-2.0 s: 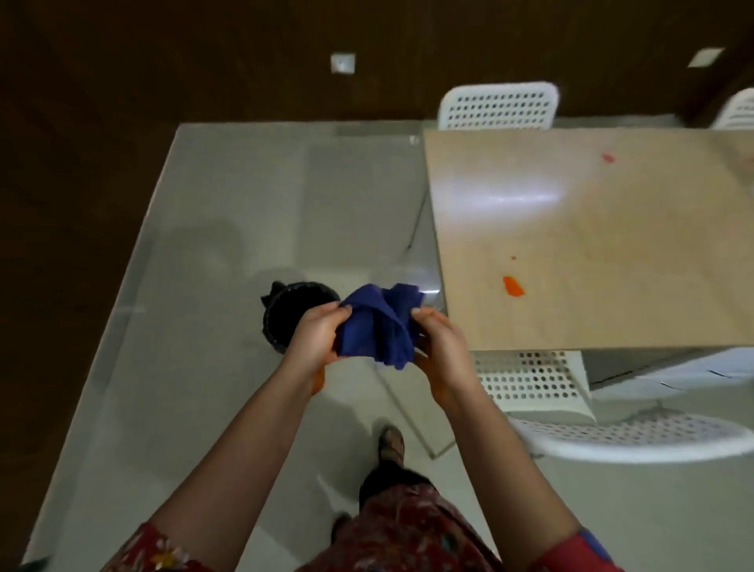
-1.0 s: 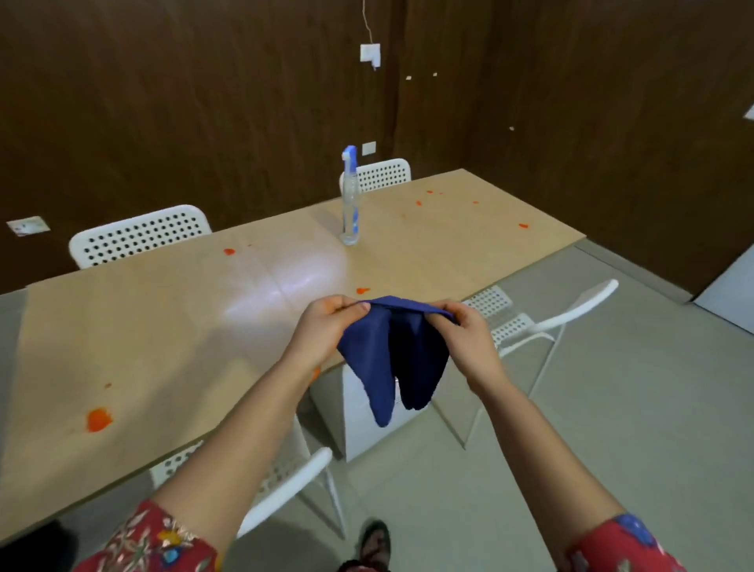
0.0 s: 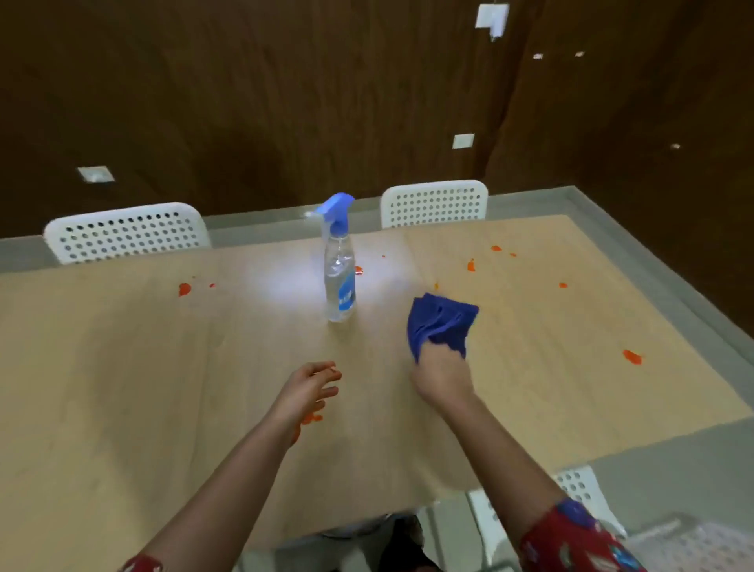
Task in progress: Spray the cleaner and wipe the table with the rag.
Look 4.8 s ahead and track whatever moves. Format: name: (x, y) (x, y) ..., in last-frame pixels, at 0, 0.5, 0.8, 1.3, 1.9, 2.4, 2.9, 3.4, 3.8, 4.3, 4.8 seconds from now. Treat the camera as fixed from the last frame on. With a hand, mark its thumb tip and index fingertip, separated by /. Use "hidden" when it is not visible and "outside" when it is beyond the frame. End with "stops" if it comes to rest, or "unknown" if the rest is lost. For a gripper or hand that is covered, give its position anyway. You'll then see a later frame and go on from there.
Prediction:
dark blue rag: (439, 324) (385, 358) stops
clear spray bottle with blue trigger head: (338, 262) (338, 262) (340, 261) (489, 285) (510, 286) (533, 298) (594, 307) (643, 358) (624, 378) (628, 432) (687, 444)
left hand: (337, 369)/(338, 364) (302, 338)/(301, 333) (298, 311)/(299, 308) (387, 304)/(390, 300) (458, 343)/(430, 298) (466, 361)/(437, 299) (481, 358)/(473, 298) (481, 378)/(476, 315) (476, 405)/(469, 332) (477, 407)/(467, 333) (474, 409)/(471, 343)
right hand: (427, 362)/(424, 362) (339, 277)/(373, 239) (331, 243)/(336, 232) (492, 245)/(495, 232) (507, 220)/(503, 230) (498, 226)/(501, 249) (576, 227)/(572, 259) (625, 268)/(621, 294) (597, 285)/(581, 300) (565, 334)/(554, 348) (664, 335)/(651, 355)

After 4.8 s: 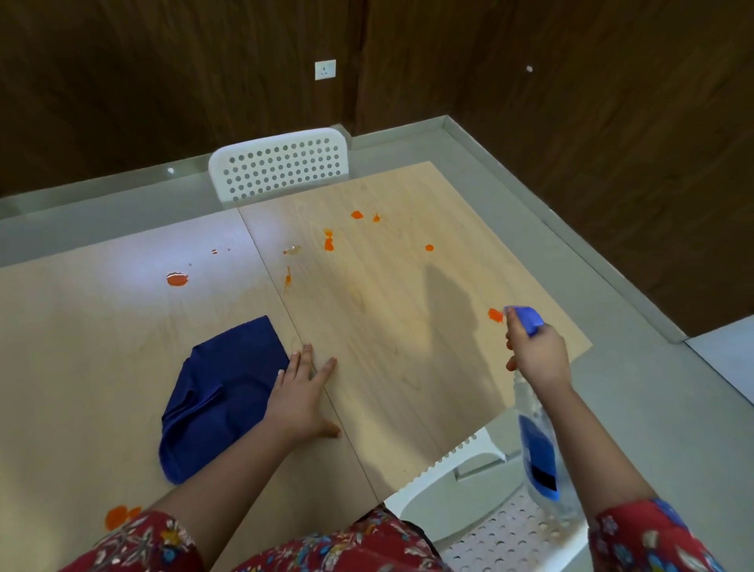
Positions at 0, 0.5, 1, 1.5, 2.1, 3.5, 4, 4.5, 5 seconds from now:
dark blue rag: (222, 394) (222, 394) (222, 394) (222, 394) (227, 401) (414, 356) (408, 361) (421, 356) (354, 360)
clear spray bottle with blue trigger head: (536, 415) (528, 475) (391, 427) (32, 361) (38, 361) stops
left hand: (342, 424)/(331, 346) (339, 425)/(331, 358) (233, 387)/(233, 366) (22, 440)/(26, 422) (160, 444)/(165, 413) (288, 401)/(268, 357) (286, 403)/(270, 357) (289, 402)/(269, 357) (250, 300)/(243, 277)
right hand: (511, 308)/(502, 330) (479, 361)/(486, 392) (348, 313)/(344, 355) outside (248, 359)/(278, 338) (396, 341)/(409, 324) (382, 351)/(392, 325) (392, 347)/(400, 319) (328, 358)/(321, 328)

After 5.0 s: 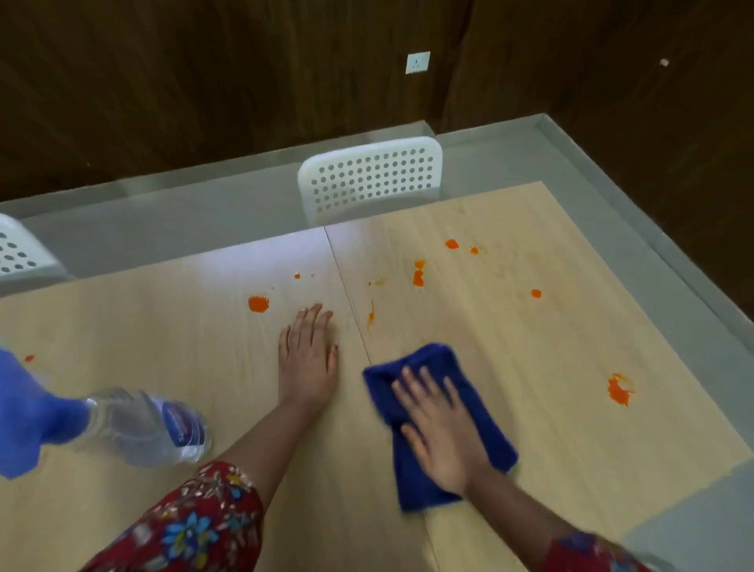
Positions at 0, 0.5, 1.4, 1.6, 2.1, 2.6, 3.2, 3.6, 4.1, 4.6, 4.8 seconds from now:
dark blue rag: (436, 425) (384, 252) (466, 254) (512, 255) (512, 253) (541, 231) (470, 311) (527, 294) (659, 455) (653, 470) (554, 409)
left hand: (331, 342)/(325, 312) (325, 339)/(315, 302) (378, 272)/(371, 253) (401, 271)/(393, 245) (405, 277)/(403, 253) (415, 284)/(419, 261) (414, 282)/(422, 259) (420, 285)/(423, 261) (437, 317)/(447, 291) (467, 321)/(466, 297) (467, 321)/(475, 293)
right hand: (409, 422)/(403, 383) (356, 243)/(357, 219) (442, 235)/(444, 214) (488, 228)/(502, 213) (492, 221)/(505, 205) (517, 203)/(530, 190) (456, 281)/(461, 257) (522, 263)/(537, 249) (641, 398)/(670, 391) (652, 415)/(685, 417) (558, 366)/(578, 351)

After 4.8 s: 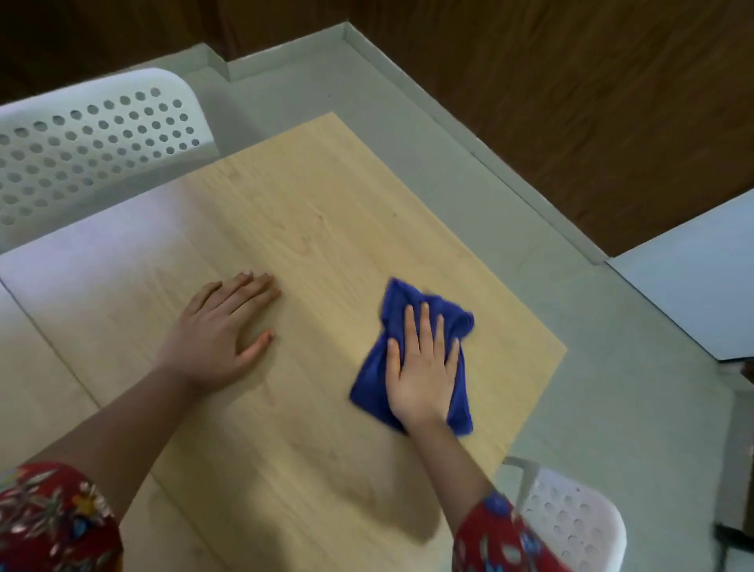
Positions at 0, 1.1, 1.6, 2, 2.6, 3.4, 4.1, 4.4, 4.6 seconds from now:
dark blue rag: (416, 357) (531, 353) (371, 217) (323, 153) (307, 161) (396, 210) (469, 419) (480, 335) (388, 339)
left hand: (270, 333)/(276, 288) (271, 330)/(273, 287) (216, 291)/(181, 258) (215, 290)/(183, 257) (215, 289)/(184, 257) (247, 305)/(242, 271) (233, 387)/(236, 340) (218, 374)/(210, 322) (214, 375)/(203, 325)
right hand: (392, 342)/(410, 312) (532, 332)/(565, 336) (349, 198)/(374, 180) (296, 136)/(309, 116) (278, 152)/(281, 126) (380, 192)/(399, 176) (452, 401)/(479, 377) (463, 308)/(486, 292) (366, 330)/(375, 297)

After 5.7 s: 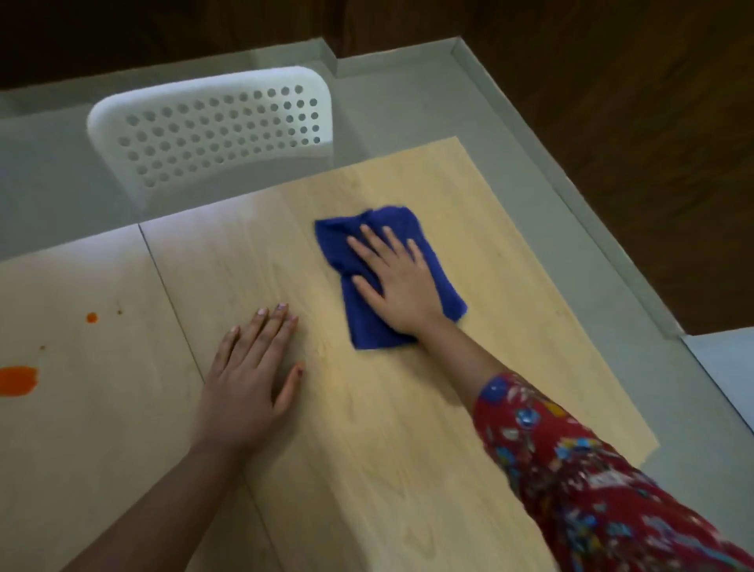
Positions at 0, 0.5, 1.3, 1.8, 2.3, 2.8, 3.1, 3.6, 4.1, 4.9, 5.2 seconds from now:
dark blue rag: (388, 277) (294, 267) (410, 279) (424, 364) (428, 405) (417, 331) (527, 338) (344, 526) (345, 470) (478, 556) (437, 552)
left hand: (296, 364)/(289, 315) (261, 366)/(260, 318) (212, 402)/(176, 349) (208, 405)/(194, 353) (251, 450)/(243, 392) (305, 455)/(302, 401) (309, 458)/(307, 408) (242, 559)/(245, 492) (233, 550)/(223, 484) outside/(265, 510) outside
right hand: (359, 275)/(358, 240) (253, 275)/(252, 237) (372, 270)/(384, 235) (389, 364)/(392, 320) (391, 416)/(387, 365) (382, 331)/(385, 291) (499, 323)/(516, 297) (304, 543)/(301, 483) (299, 479)/(312, 420) (451, 548)/(481, 494) (403, 547)/(419, 486)

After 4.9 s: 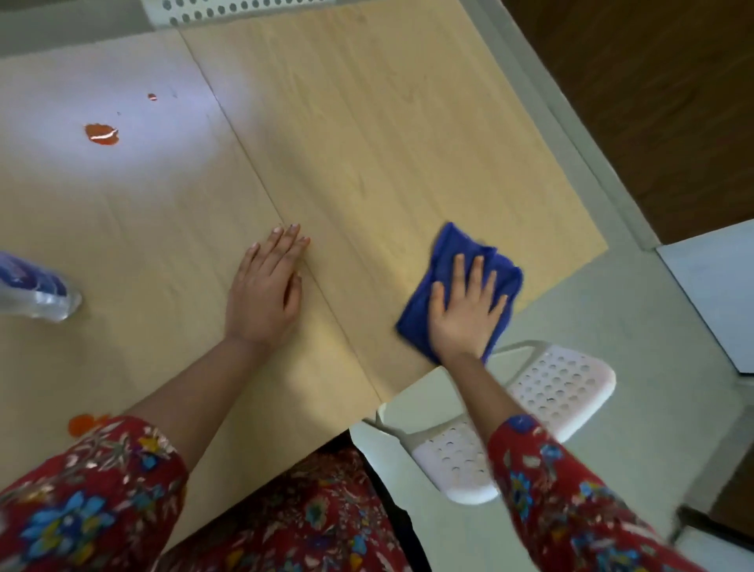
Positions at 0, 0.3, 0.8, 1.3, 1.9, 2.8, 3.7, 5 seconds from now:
dark blue rag: (461, 295) (430, 291) (413, 262) (343, 213) stops
clear spray bottle with blue trigger head: (31, 289) (31, 289) (31, 289) (31, 289) outside outside outside outside
left hand: (296, 275)/(302, 237) (234, 319)/(222, 271) (236, 315)/(225, 270) (76, 305)/(75, 282) outside outside outside outside
right hand: (441, 284)/(465, 259) (405, 283)/(417, 250) (387, 259)/(386, 228) (219, 242)/(221, 192) (170, 267)/(171, 220) (165, 266)/(169, 222) (169, 267)/(173, 220) (251, 300)/(242, 265)

